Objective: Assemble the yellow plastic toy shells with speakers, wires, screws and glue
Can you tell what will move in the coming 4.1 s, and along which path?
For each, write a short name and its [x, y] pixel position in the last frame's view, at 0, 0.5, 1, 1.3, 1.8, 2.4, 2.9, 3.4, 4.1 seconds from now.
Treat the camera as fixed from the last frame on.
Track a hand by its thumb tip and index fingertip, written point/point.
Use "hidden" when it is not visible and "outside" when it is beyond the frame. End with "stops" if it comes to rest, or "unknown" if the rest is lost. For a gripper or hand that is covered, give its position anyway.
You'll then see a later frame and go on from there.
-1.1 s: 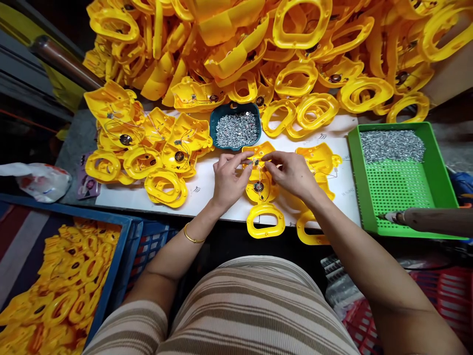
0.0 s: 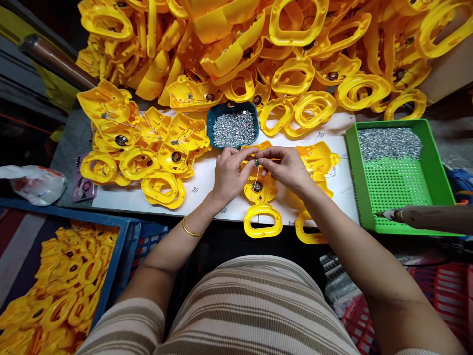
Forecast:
yellow toy shell with speaker and ring handle: [259, 186] [259, 189] [259, 189] [259, 189] [258, 188] [258, 190] [259, 190] [257, 194] [255, 200]
grey electric screwdriver: [438, 218] [438, 218] [438, 218] [438, 218] [438, 218] [438, 218] [438, 218] outside outside
left hand: [252, 160]/[256, 150] [250, 162]/[257, 160] [259, 170]/[258, 160] [262, 166]/[261, 160] [265, 167]/[264, 165] [268, 168]/[265, 168] [268, 168]/[266, 168] unknown
right hand: [258, 160]/[254, 159] [260, 165]/[257, 166] [261, 162]/[262, 166] [263, 161]/[266, 166] [277, 168]/[270, 165] [274, 171]/[266, 167] [327, 208]/[323, 186] [434, 215]/[450, 188] outside

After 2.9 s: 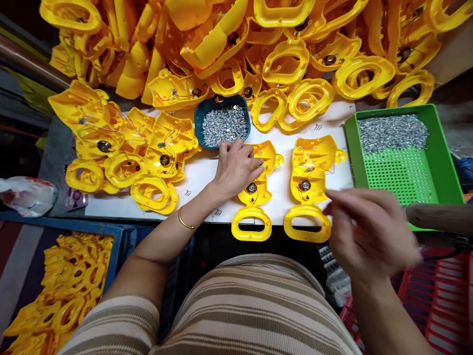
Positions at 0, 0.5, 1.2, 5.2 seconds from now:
yellow toy shell with speaker and ring handle: [254, 188] [254, 193] [253, 199] [262, 197]
grey electric screwdriver: [441, 218] outside hidden outside
right hand: [325, 208]/[319, 186] [443, 215]/[462, 182] outside unknown

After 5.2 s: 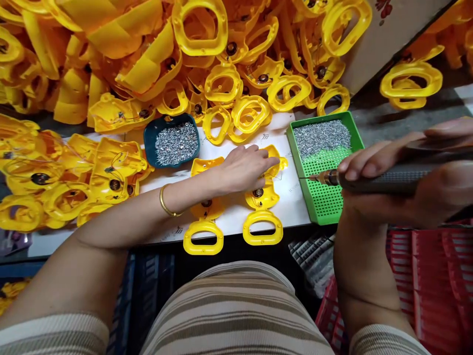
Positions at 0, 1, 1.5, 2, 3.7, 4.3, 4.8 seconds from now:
yellow toy shell with speaker and ring handle: [261, 194] [256, 203] stops
grey electric screwdriver: [410, 173] [457, 171] outside outside [369, 155] [355, 148] hidden
left hand: [263, 175]/[274, 164] [260, 179]/[271, 179] [270, 189]/[273, 185] [267, 181]/[269, 178] [269, 182]/[268, 178] stops
right hand: [465, 155]/[433, 131] outside/[447, 136] [460, 134]/[433, 125] [397, 123]/[384, 118] [324, 165]/[317, 139] [304, 161]/[304, 142] unknown

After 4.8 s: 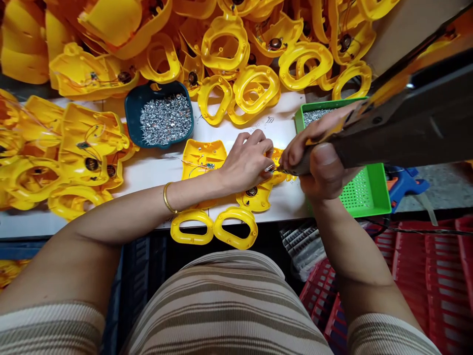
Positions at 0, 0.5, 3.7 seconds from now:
yellow toy shell with speaker and ring handle: [200, 184] [200, 184] [242, 202]
yellow toy shell with speaker and ring handle: [253, 193] [254, 193] [276, 183]
left hand: [271, 168]/[267, 166] [270, 168]/[268, 166] [260, 236]/[269, 231]

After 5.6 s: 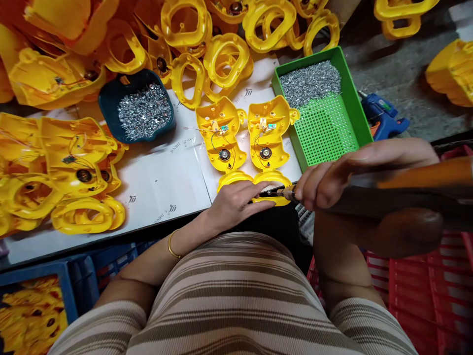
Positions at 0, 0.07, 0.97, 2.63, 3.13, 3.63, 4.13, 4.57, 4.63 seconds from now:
grey electric screwdriver: [395, 194] [402, 186] [379, 116] [403, 149] [388, 152] [370, 154] [349, 158] hidden hidden
left hand: [273, 201]/[269, 185] [272, 198]/[266, 182] [273, 195]/[271, 171] unknown

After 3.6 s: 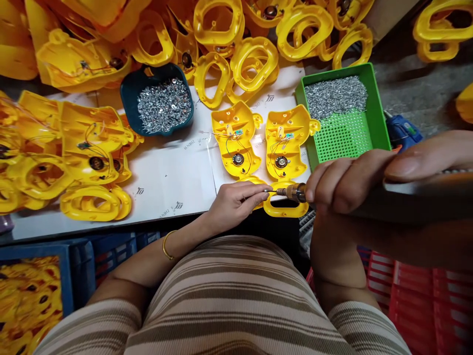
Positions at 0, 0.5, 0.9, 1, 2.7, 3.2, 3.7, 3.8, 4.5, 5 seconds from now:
grey electric screwdriver: [423, 199] [404, 202] hidden hidden [419, 183] [397, 180] [370, 176] [378, 171] hidden hidden
left hand: [267, 194]/[273, 192] [271, 195]/[276, 192] [285, 218]/[289, 193] [286, 222]/[294, 193] unknown

